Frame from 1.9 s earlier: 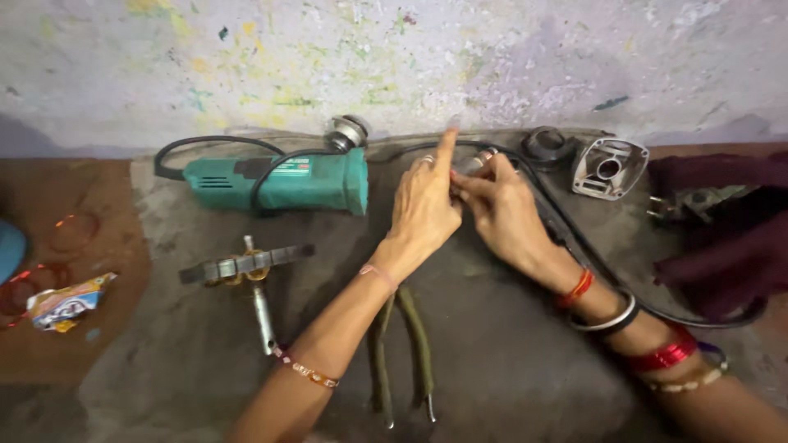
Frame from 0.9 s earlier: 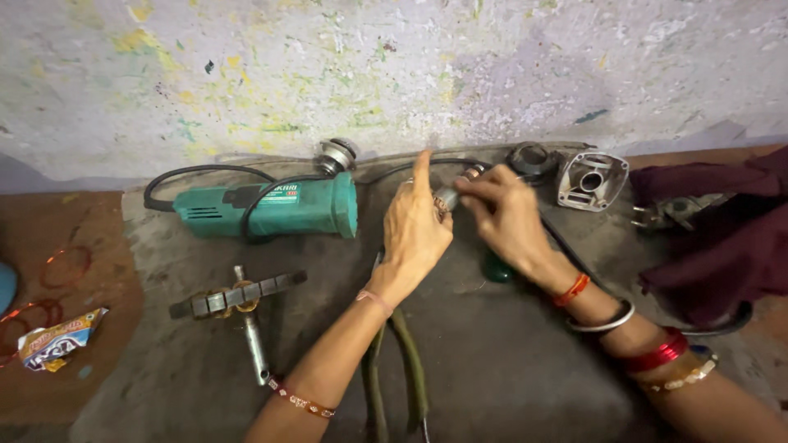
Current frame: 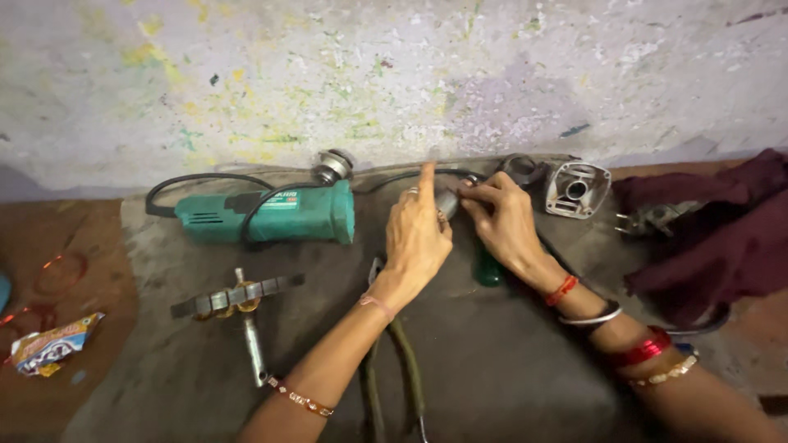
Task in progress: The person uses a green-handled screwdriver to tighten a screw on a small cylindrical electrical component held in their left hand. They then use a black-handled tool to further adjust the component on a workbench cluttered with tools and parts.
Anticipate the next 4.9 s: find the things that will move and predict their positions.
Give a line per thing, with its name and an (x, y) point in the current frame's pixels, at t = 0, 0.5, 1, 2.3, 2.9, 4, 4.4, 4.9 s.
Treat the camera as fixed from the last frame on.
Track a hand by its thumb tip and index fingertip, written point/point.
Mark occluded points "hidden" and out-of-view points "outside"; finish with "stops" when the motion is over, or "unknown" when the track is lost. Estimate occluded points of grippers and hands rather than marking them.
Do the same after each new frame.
left hand: (440, 223)/(424, 160) (436, 225)/(417, 156) (440, 223)/(414, 161) (439, 228)/(425, 180) (443, 228)/(435, 189) (438, 219)/(433, 190) (441, 227)/(425, 168) (441, 224)/(427, 166)
right hand: (463, 204)/(458, 191) (460, 209)/(455, 187) (454, 211)/(446, 182) (454, 205)/(446, 185) (451, 203)/(446, 186) (448, 202)/(451, 188) (448, 210)/(448, 197) (451, 218)/(444, 201)

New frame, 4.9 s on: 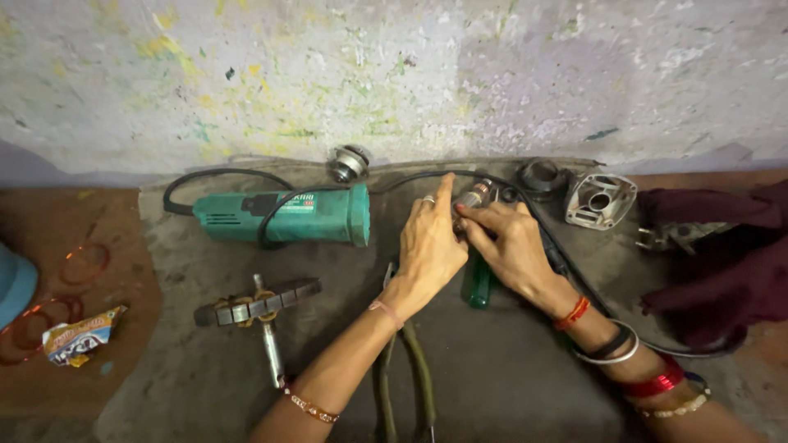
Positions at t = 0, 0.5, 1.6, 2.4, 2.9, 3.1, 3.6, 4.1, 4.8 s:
left hand: (459, 230)/(447, 171) (459, 236)/(445, 168) (460, 236)/(443, 172) (471, 243)/(453, 183) (464, 244)/(459, 185) (459, 243)/(456, 187) (465, 241)/(458, 182) (471, 251)/(463, 183) (467, 253)/(458, 175)
right hand: (470, 226)/(464, 208) (475, 211)/(471, 195) (469, 216)/(467, 198) (477, 220)/(475, 203) (472, 215)/(471, 200) (474, 218)/(475, 204) (470, 227)/(470, 212) (482, 217)/(483, 200) (474, 217)/(475, 204)

